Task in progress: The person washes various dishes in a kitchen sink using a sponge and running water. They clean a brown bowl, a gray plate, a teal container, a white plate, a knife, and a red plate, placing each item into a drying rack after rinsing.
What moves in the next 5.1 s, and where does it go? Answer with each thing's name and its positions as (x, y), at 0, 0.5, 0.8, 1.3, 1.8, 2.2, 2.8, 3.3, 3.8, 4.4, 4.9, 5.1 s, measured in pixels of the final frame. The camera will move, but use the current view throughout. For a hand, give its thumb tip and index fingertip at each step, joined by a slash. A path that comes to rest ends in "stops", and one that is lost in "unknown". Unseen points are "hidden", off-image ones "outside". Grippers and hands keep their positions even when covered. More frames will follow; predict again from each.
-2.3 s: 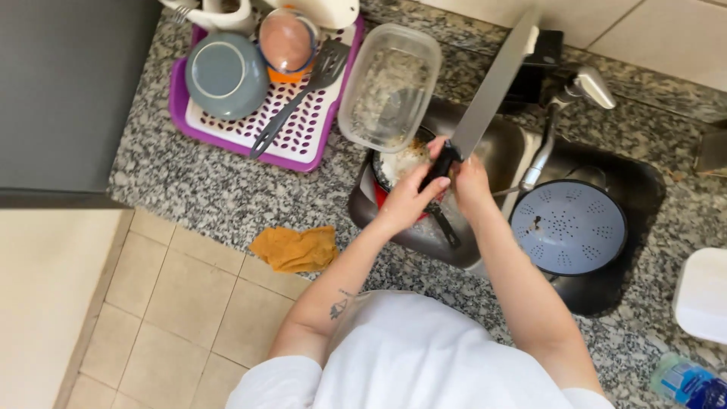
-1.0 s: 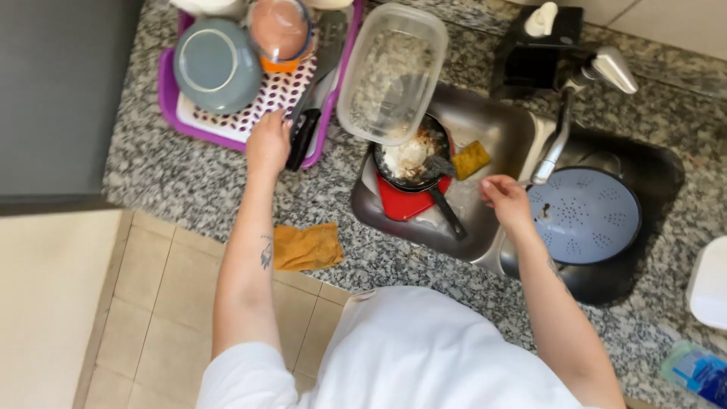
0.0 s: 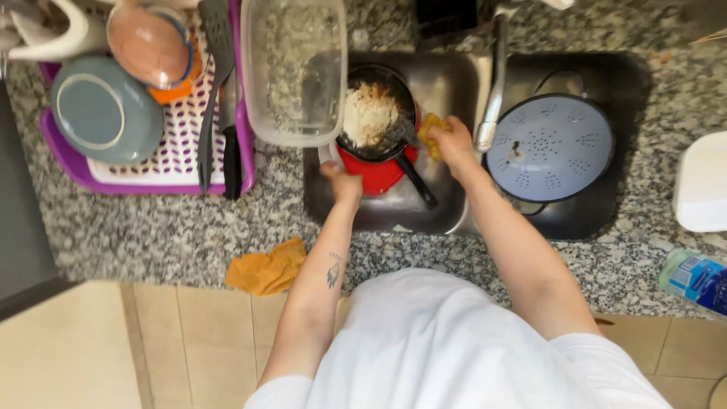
red plate: (377, 168) (351, 206) (410, 177) (433, 189) (389, 168) (439, 176) (448, 166) (443, 174) (453, 171) (439, 167) (374, 183) (389, 165)
yellow sponge: (431, 133) (444, 152) (381, 179) (408, 171) (430, 164) hidden hidden hidden hidden hidden (451, 172) (451, 172)
left hand: (361, 172)/(335, 164) (353, 201)/(340, 194) (376, 214)/(356, 162) (395, 209)/(390, 152) (353, 183)/(331, 136) (382, 140)/(383, 124) (445, 134)/(415, 114) (460, 127)/(431, 112) (466, 133)/(442, 106) (380, 193)/(396, 175) (332, 185)/(331, 208) (333, 184)/(334, 182)
right hand: (428, 134)/(435, 127) (458, 141)/(451, 135) (383, 189)/(381, 171) (406, 121)/(413, 124) (427, 137)/(439, 145) (494, 129)/(485, 124) (498, 167)/(499, 151) (482, 185)/(487, 166) (496, 183)/(497, 166) (496, 109)/(487, 107) (513, 204)/(517, 210) (504, 219)/(503, 217)

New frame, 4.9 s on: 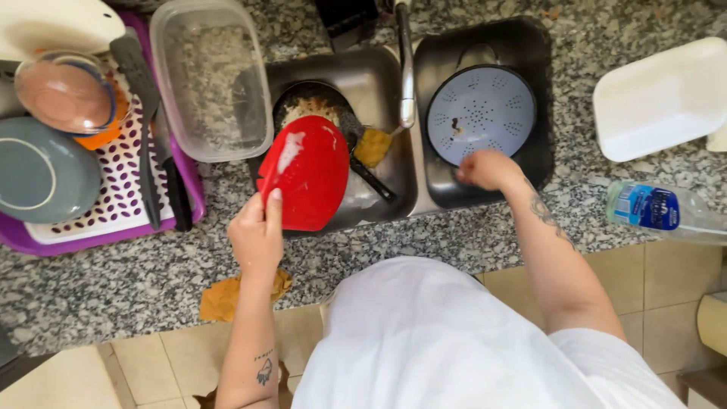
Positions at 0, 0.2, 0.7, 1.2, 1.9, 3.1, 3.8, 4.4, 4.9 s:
red plate: (304, 174) (313, 152) (285, 166) (324, 144) (346, 156) (335, 150) (360, 141) (380, 126) (375, 106)
steel wool scourer: (351, 130) (351, 126) (350, 119) (356, 108) (369, 91) (307, 147) hidden hidden hidden
left hand: (271, 187)/(278, 211) (272, 187)/(275, 185) (257, 211)/(250, 195) (319, 195)/(300, 162) (343, 216)/(331, 181) (333, 197)/(326, 167) (362, 171)/(359, 150) (377, 159)/(374, 139) (365, 152)/(364, 136)
right hand: (457, 172)/(463, 177) (452, 188)/(453, 187) (353, 127)/(360, 113) (367, 123)/(365, 97) (372, 94)/(365, 74) (313, 154)/(305, 148) (367, 120)/(368, 111) (376, 113)/(384, 112) (363, 123)/(366, 122)

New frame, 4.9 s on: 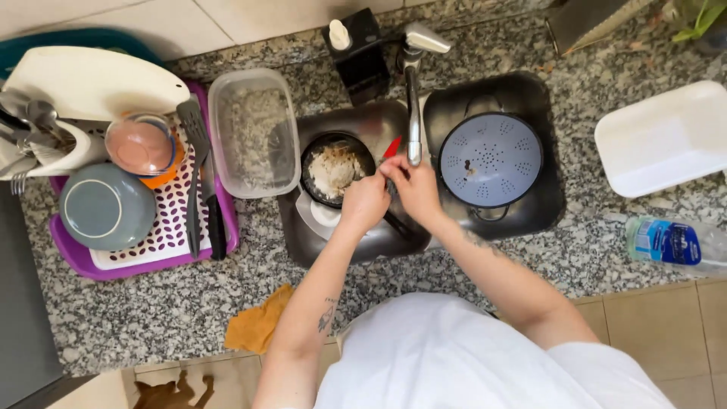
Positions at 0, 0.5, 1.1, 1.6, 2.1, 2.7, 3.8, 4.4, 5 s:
red plate: (391, 152) (398, 164) (391, 161) (382, 169) (380, 171) (364, 187) (381, 201) (378, 181) (374, 174)
steel wool scourer: hidden hidden hidden hidden hidden (390, 165) hidden (346, 184) (349, 195)
left hand: (382, 192)/(382, 178) (396, 188)/(391, 181) (389, 191)/(383, 184) (383, 193)/(379, 181) (382, 196)/(377, 180) (361, 211)/(352, 189) (382, 257)/(381, 233) (379, 233)/(369, 204) (375, 232)/(364, 202)
right hand: (379, 166)/(382, 166) (395, 146)/(402, 147) (385, 154)/(391, 153) (382, 149)/(388, 151) (379, 149)/(382, 151) (387, 167)/(393, 160) (391, 138)/(397, 136) (341, 197)/(342, 189) (348, 207)/(349, 209)

